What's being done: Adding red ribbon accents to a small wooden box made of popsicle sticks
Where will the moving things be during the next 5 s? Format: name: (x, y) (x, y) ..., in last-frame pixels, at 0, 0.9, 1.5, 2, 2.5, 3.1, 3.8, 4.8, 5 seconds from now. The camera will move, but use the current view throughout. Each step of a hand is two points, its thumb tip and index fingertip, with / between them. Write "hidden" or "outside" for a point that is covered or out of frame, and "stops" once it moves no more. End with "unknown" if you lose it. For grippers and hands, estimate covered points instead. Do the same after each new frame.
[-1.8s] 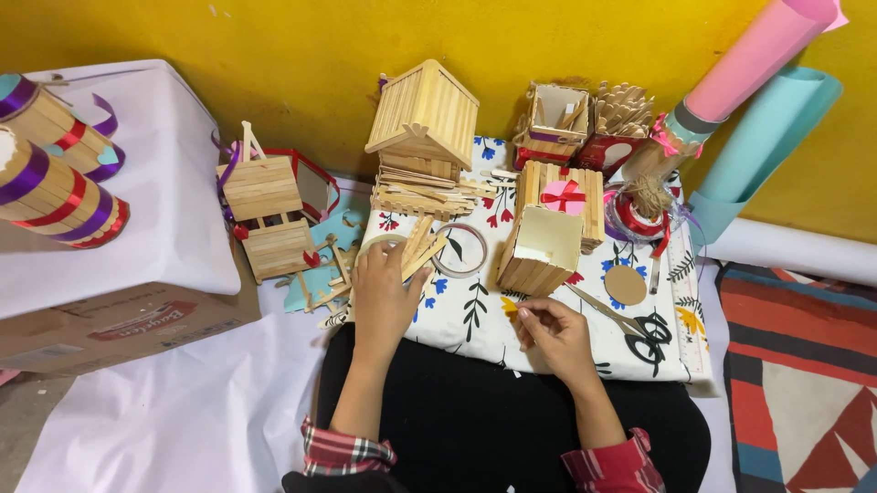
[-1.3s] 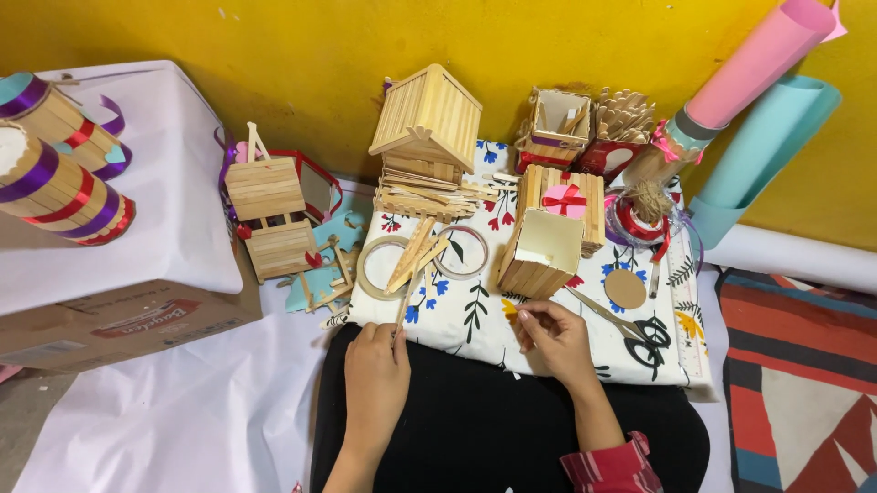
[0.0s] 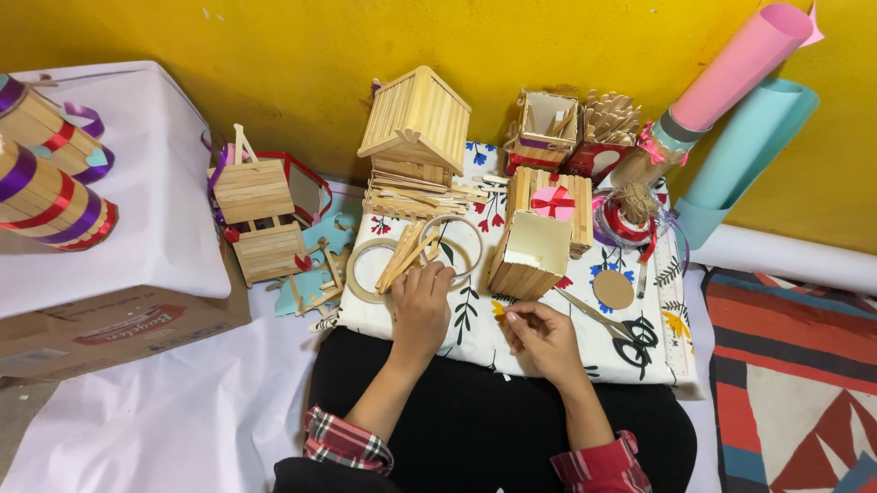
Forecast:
open popsicle-stick box: (530, 256) (530, 256) (534, 258) (532, 256) (532, 258) (538, 261) (518, 275) (524, 277) (525, 278)
left hand: (440, 277)/(455, 272) (462, 292)/(467, 278) (506, 295)/(494, 265) (501, 294)/(494, 292) (509, 299)/(492, 291) (511, 299)/(501, 250) (533, 317)/(485, 254) (527, 324)/(490, 255) (529, 326)/(493, 253)
right hand: (509, 316)/(504, 308) (510, 316)/(504, 308) (539, 298)/(570, 275) (547, 298)/(557, 290) (538, 302)/(549, 293) (528, 298)/(543, 267) (500, 320)/(536, 271) (538, 300)/(544, 312) (538, 301)/(545, 313)

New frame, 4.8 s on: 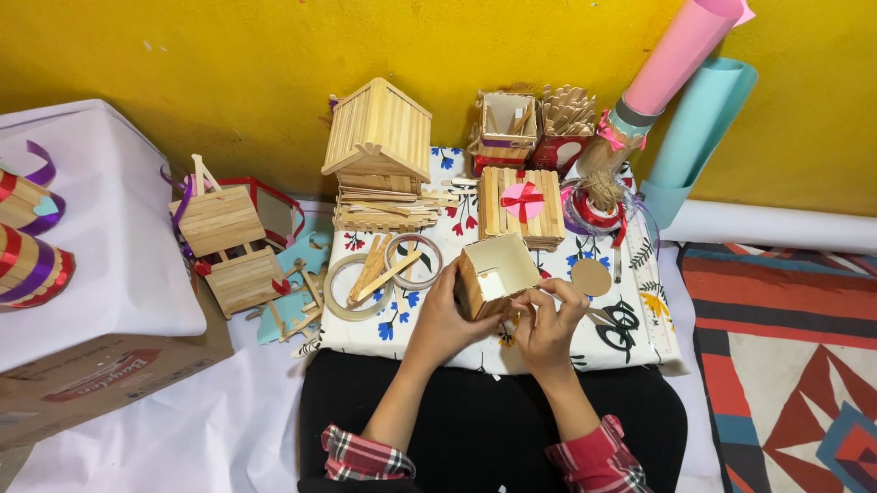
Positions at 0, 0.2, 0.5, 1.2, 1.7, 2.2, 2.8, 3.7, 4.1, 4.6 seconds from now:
left hand: (504, 321)/(462, 257) (506, 323)/(465, 255) (503, 322)/(463, 256) (501, 321)/(459, 258) (513, 319)/(455, 243) (506, 307)/(455, 243) (482, 298)/(470, 258) (488, 303)/(454, 251) (470, 307)/(444, 254) (445, 305)/(410, 260)
right hand: (512, 296)/(520, 307) (513, 297)/(521, 308) (514, 296)/(522, 306) (523, 282)/(514, 289) (526, 311)/(552, 239) (546, 293)/(518, 259) (507, 315)/(533, 257) (511, 303)/(520, 283) (531, 306)/(537, 266) (539, 294)/(540, 272)

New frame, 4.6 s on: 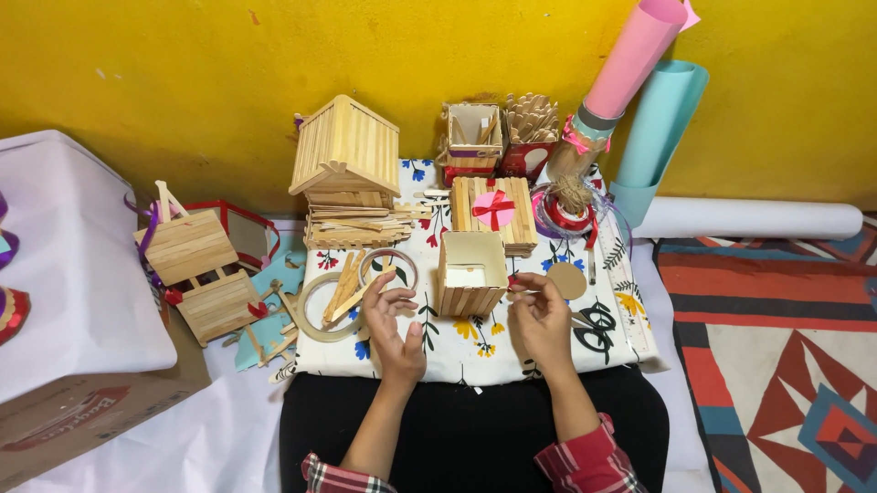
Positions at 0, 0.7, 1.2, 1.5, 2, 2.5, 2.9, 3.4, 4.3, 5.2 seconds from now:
open popsicle-stick box: (471, 274) (475, 274) (481, 280) (477, 280) (474, 278) (471, 282) (478, 301) (484, 298) (463, 294) (485, 287)
left hand: (421, 318)/(384, 275) (453, 314)/(439, 287) (468, 308)/(467, 267) (479, 311)/(456, 300) (476, 320)/(432, 265) (465, 318)/(442, 286) (475, 352)/(452, 291) (479, 342)/(446, 283) (471, 335)/(431, 280) (465, 322)/(442, 271)
right hand: (516, 300)/(516, 278) (489, 316)/(502, 277) (486, 318)/(499, 275) (484, 322)/(495, 276) (491, 314)/(500, 285) (481, 322)/(510, 262) (489, 335)/(501, 287) (511, 304)/(537, 271) (508, 319)/(514, 255) (492, 328)/(509, 271)

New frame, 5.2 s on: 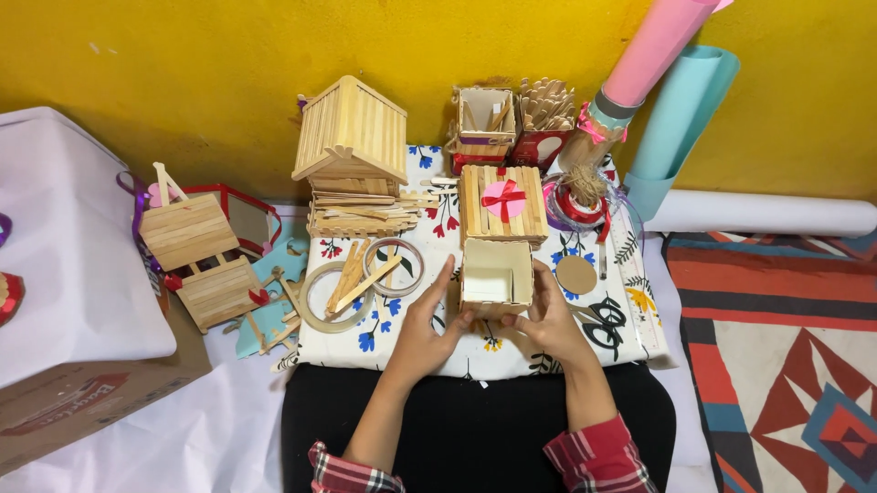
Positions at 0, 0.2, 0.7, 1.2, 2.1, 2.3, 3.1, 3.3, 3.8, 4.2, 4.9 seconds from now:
open popsicle-stick box: (495, 278) (498, 276) (496, 276) (495, 275) (495, 275) (495, 275) (467, 254) stops
red ribbon spool: (580, 207) (580, 207) (580, 207) (580, 207) (580, 207) (580, 207) (605, 226) (559, 264) (495, 326) (483, 327) (461, 328)
ball of jute twine: (585, 185) (585, 185) (585, 185) (585, 185) (566, 247) (561, 242) stops
left hand: (474, 313)/(452, 260) (469, 308)/(461, 266) (479, 318)/(457, 281) (462, 304)/(432, 264) (457, 303)/(434, 265) (465, 308)/(439, 264) (460, 299)/(421, 248) (466, 301)/(424, 253) (487, 331)/(485, 303) (473, 325)/(479, 301) (453, 317)/(464, 300)
right hand: (501, 319)/(519, 261) (499, 321)/(517, 260) (503, 316)/(517, 260) (586, 222)/(612, 200) (573, 277)/(579, 250) (591, 226)/(612, 197) (651, 225)/(605, 206) (576, 291)/(569, 244) (503, 361)/(498, 292) (515, 316)/(512, 293) (531, 302)/(530, 287)

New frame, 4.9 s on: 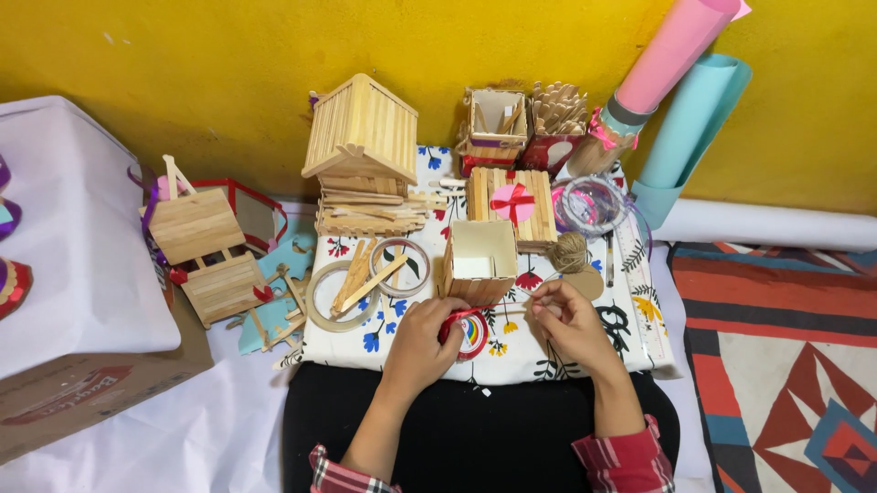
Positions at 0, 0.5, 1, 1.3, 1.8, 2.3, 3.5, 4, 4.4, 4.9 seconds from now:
red ribbon spool: (466, 334) (452, 331) (451, 324) (447, 332) (434, 318) (435, 319) (469, 319) stops
black-handled scissors: (604, 323) (604, 323) (604, 323) (604, 323) (604, 323) (604, 323) (604, 323) (604, 323) (604, 323) (579, 317)
left hand: (457, 323)/(469, 307) (438, 318)/(453, 306) (472, 322)/(454, 300) (458, 329)/(454, 311) (483, 313)/(501, 313) (496, 322)/(506, 323) (488, 324)/(506, 310) (489, 325)/(503, 314) (489, 327)/(504, 309) (488, 327)/(505, 307)
right hand: (536, 311)/(535, 295) (526, 312)/(524, 299) (533, 307)/(537, 298) (541, 307)/(540, 301) (540, 309)/(539, 306) (532, 319)/(538, 294) (509, 324)/(512, 321) (558, 295)/(560, 288) (503, 326)/(504, 321) (590, 331)/(587, 318)

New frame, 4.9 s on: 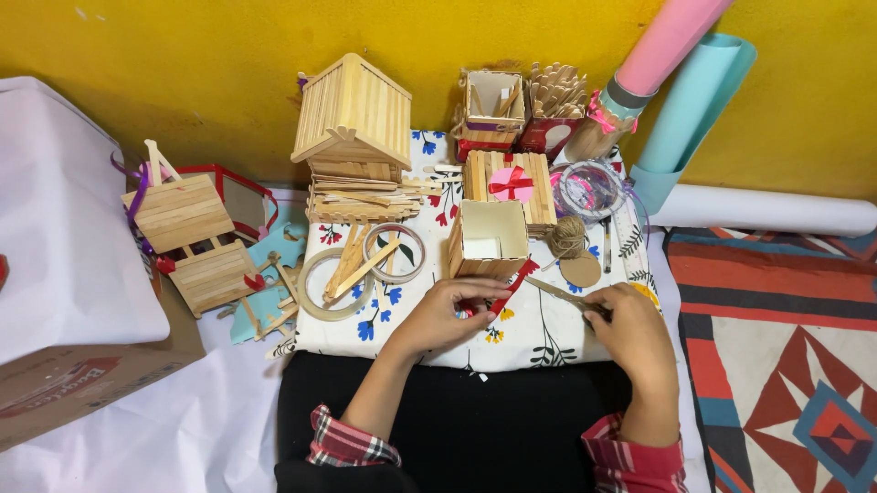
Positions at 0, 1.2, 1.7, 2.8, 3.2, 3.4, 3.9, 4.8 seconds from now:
black-handled scissors: (584, 304) (557, 324) (548, 325) (541, 326) (542, 325) stops
right hand: (591, 316)/(589, 304) (564, 355)/(573, 332) (551, 355)/(562, 336) (542, 360)/(556, 337) stops

